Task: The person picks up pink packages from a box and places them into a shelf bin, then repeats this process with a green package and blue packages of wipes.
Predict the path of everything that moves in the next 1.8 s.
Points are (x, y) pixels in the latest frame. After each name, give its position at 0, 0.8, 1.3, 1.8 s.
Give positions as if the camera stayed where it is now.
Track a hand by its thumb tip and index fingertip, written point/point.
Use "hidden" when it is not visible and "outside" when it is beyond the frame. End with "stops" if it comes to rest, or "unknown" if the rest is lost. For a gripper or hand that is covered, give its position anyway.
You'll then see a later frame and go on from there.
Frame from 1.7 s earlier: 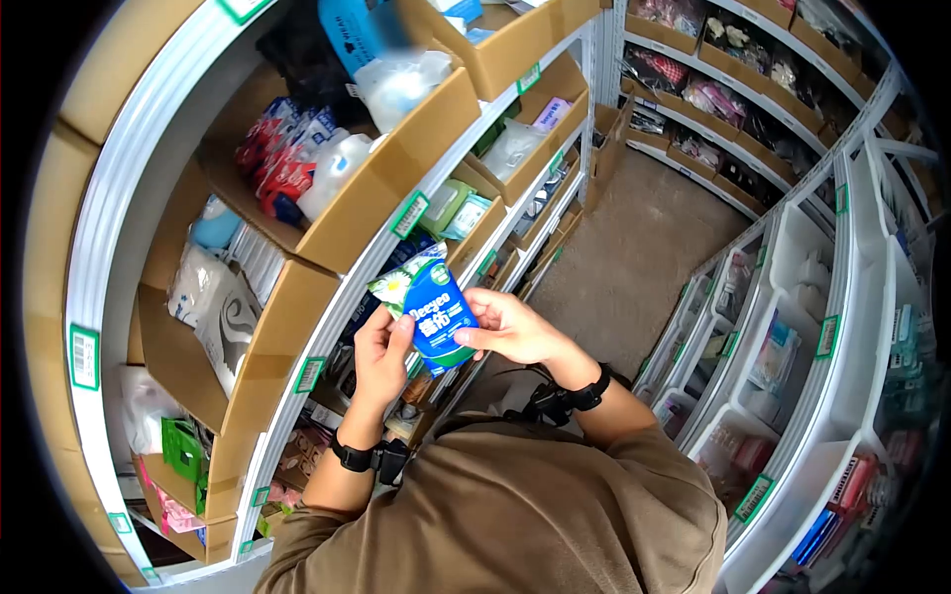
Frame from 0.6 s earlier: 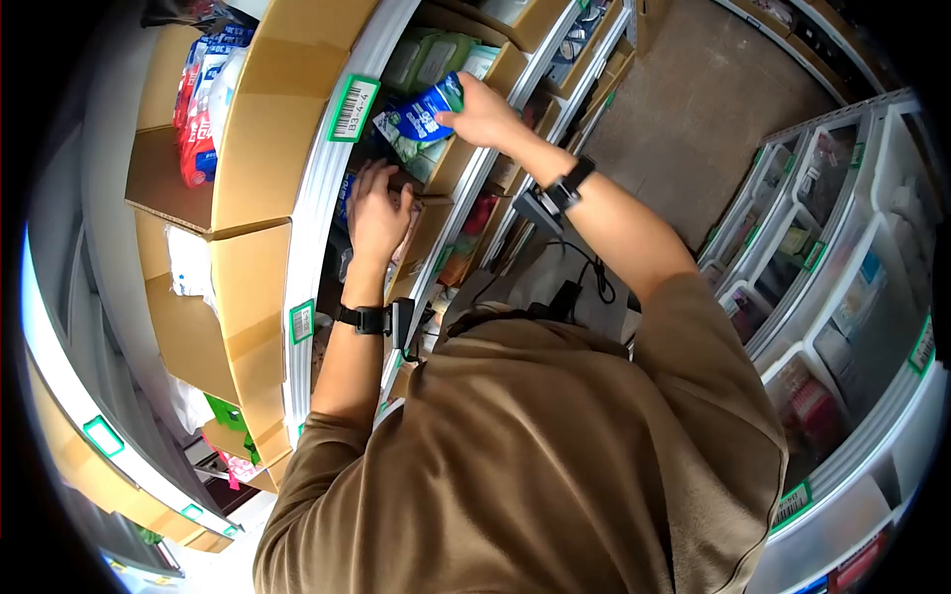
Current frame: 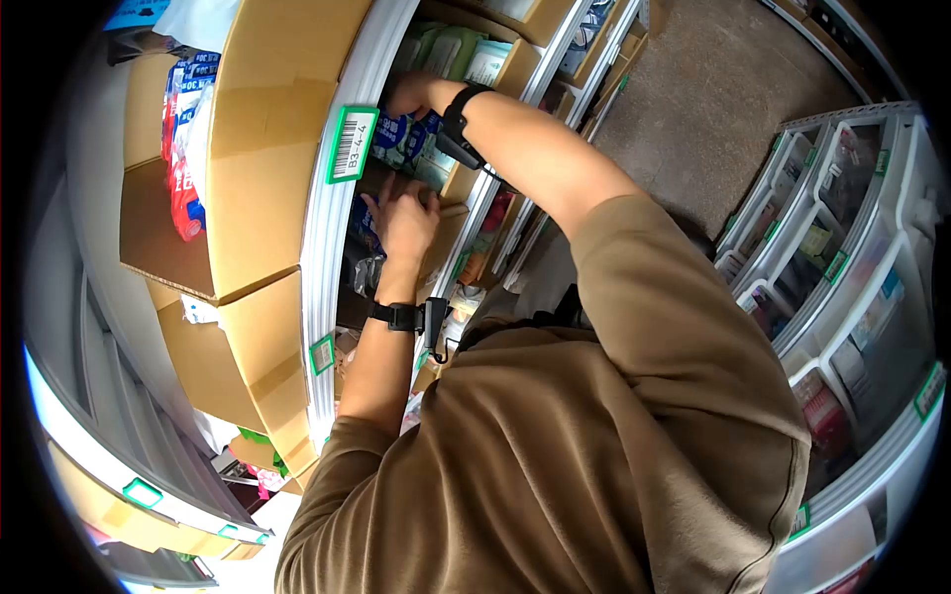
right hand: (383, 112)/(390, 100) (425, 141)/(434, 132) (408, 161)/(412, 151) (402, 141)/(405, 130)

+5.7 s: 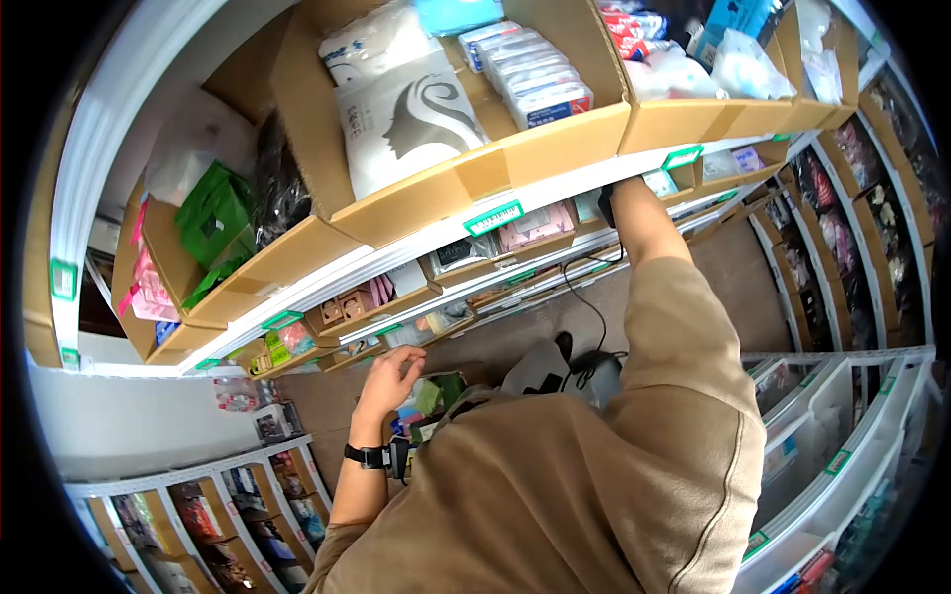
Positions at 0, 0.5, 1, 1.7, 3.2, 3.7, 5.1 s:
large green wipes pack: hidden hidden hidden (361, 457) (414, 432) (367, 455) (244, 475)
left hand: (421, 360)/(421, 352) (418, 368)/(417, 360) (366, 397)/(366, 389) (325, 452)/(328, 449) (418, 424)/(415, 447) (369, 475)/(364, 475) (254, 505)/(238, 471)

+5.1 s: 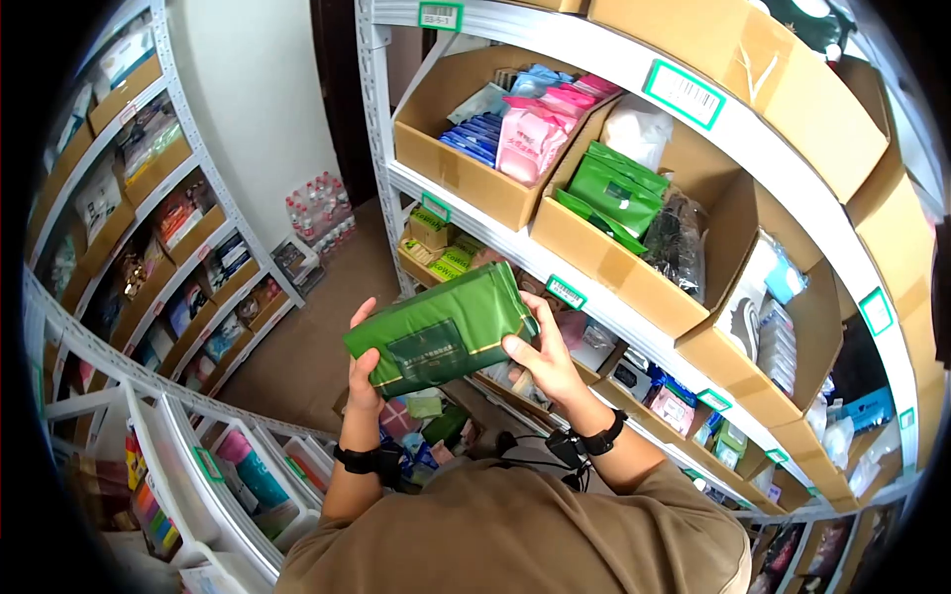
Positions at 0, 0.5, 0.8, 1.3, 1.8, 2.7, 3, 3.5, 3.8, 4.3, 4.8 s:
large green wipes pack: (438, 331) (482, 324) (490, 324) (531, 340) (638, 389) (765, 506) (784, 528) stops
left hand: (373, 346)/(374, 298) (405, 306)/(436, 281) (412, 290)/(451, 276) (458, 311)/(485, 308) (542, 376)/(548, 371) (747, 458)/(738, 465) (772, 492)/(761, 497) (781, 485)/(770, 493) (786, 490)/(770, 496) (782, 524)/(770, 509) (784, 519)/(774, 506)
right hand: (504, 336)/(514, 294) (543, 337)/(560, 305) (544, 347)/(571, 312) (574, 372)/(608, 330) (690, 427)/(705, 381) (775, 536)/(782, 503) (788, 551)/(791, 530) (795, 539)/(792, 529) (795, 533)/(784, 526) (799, 522)/(782, 514) (769, 513)/(771, 507)

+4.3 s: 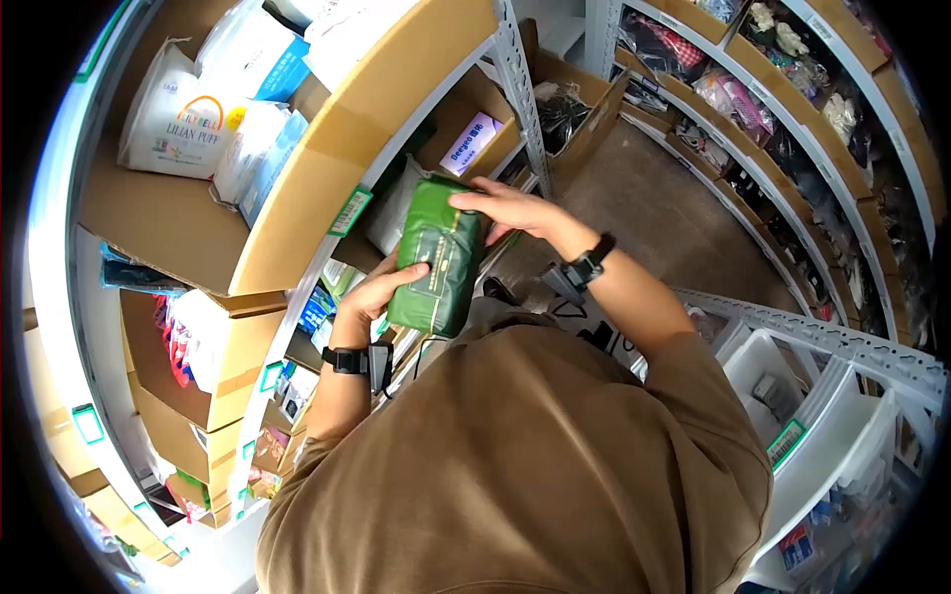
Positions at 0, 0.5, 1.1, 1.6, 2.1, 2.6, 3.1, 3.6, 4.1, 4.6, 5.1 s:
large green wipes pack: (440, 257) (425, 256) (490, 194) (483, 119) (473, 119) stops
white plastic pouch: (394, 212) (394, 212) (394, 212) (394, 212) (394, 212) (453, 234) (468, 208) (448, 206) (445, 217) (453, 211) (422, 195)
cardboard bin with green, white and purple packs: (441, 166) (441, 168) (456, 188) (441, 190) stops
left hand: (427, 270)/(427, 244) (410, 272)/(412, 249) (492, 211)/(462, 181) (490, 142)/(466, 125) (478, 176)/(455, 184) (461, 237)/(429, 208) (480, 211)/(440, 184) (441, 205)/(418, 214) (438, 220)/(444, 244) (479, 219)/(463, 192) (438, 250)/(441, 242)
right hand: (457, 189)/(462, 190) (475, 191)/(468, 181) (529, 218)/(514, 202) (512, 150)/(522, 103) (484, 154)/(517, 122) (494, 156)/(512, 117) (527, 186)/(523, 164) (528, 187)/(522, 166) (529, 190)/(523, 168) (527, 236)/(522, 225) (491, 226)/(509, 228)

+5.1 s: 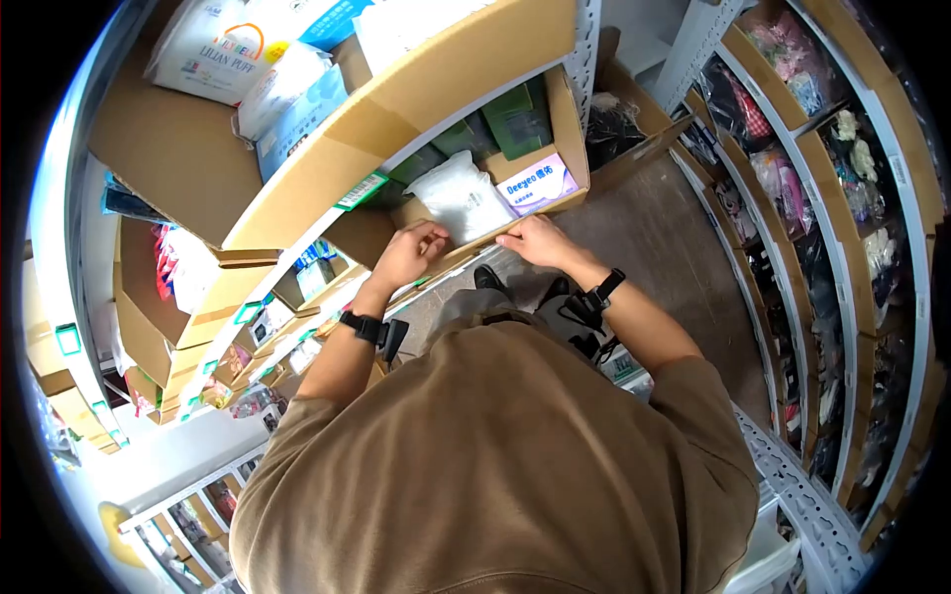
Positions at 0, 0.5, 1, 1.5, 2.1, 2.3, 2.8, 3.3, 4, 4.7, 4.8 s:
large blue Deeyeo wipes pack: hidden hidden hidden hidden (365, 429) (365, 429) (365, 429) (365, 429) (363, 430) (350, 440) (345, 443)
left hand: (441, 241)/(446, 233) (405, 261)/(403, 242) (403, 268)/(406, 255) (394, 241)/(395, 234) (366, 376)/(366, 374) (353, 409)/(352, 410) (341, 463)/(345, 465) (365, 449)/(370, 450) (387, 445)/(392, 444) (361, 455)/(364, 455) (355, 457)/(359, 457)
right hand: (500, 233)/(517, 239) (482, 104)/(494, 106) (483, 126)/(479, 110) (488, 185)/(485, 185) (381, 333)/(378, 331) (355, 381)/(355, 380) (326, 442)/(328, 440) (338, 431)/(342, 428) (366, 430)/(365, 413) (350, 440)/(355, 434) (342, 440)/(347, 434)

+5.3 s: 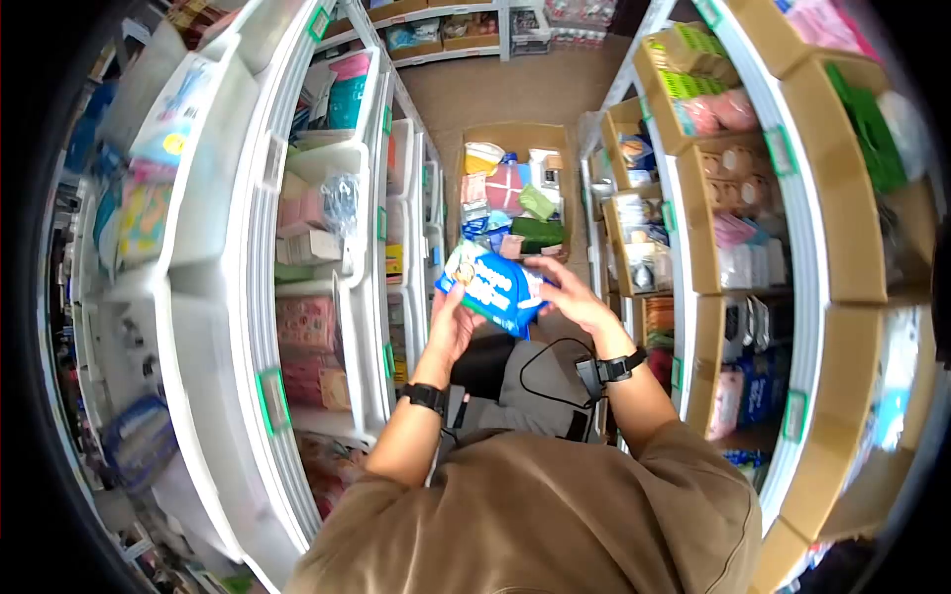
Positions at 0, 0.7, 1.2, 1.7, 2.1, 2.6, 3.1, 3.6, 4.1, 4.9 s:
large blue Deeyeo wipes pack: (492, 287) (687, 178) (737, 187) (737, 160) (742, 176) (783, 282) (780, 365) (727, 525) (666, 576) (702, 507)
left hand: (457, 279)/(466, 266) (628, 157)/(622, 131) (689, 128)/(694, 130) (695, 94)/(711, 112) (714, 118)/(722, 140) (770, 232)/(767, 249) (780, 311)/(779, 319) (744, 486)/(744, 472) (682, 549)/(691, 539) (726, 428)/(729, 417)
right hand: (532, 285)/(528, 262) (732, 205)/(729, 168) (763, 211)/(772, 185) (773, 178)/(771, 175) (778, 208)/(779, 213) (811, 348)/(798, 336) (792, 435)/(788, 412) (727, 558)/(735, 539) outside/(673, 584) (695, 526)/(710, 513)

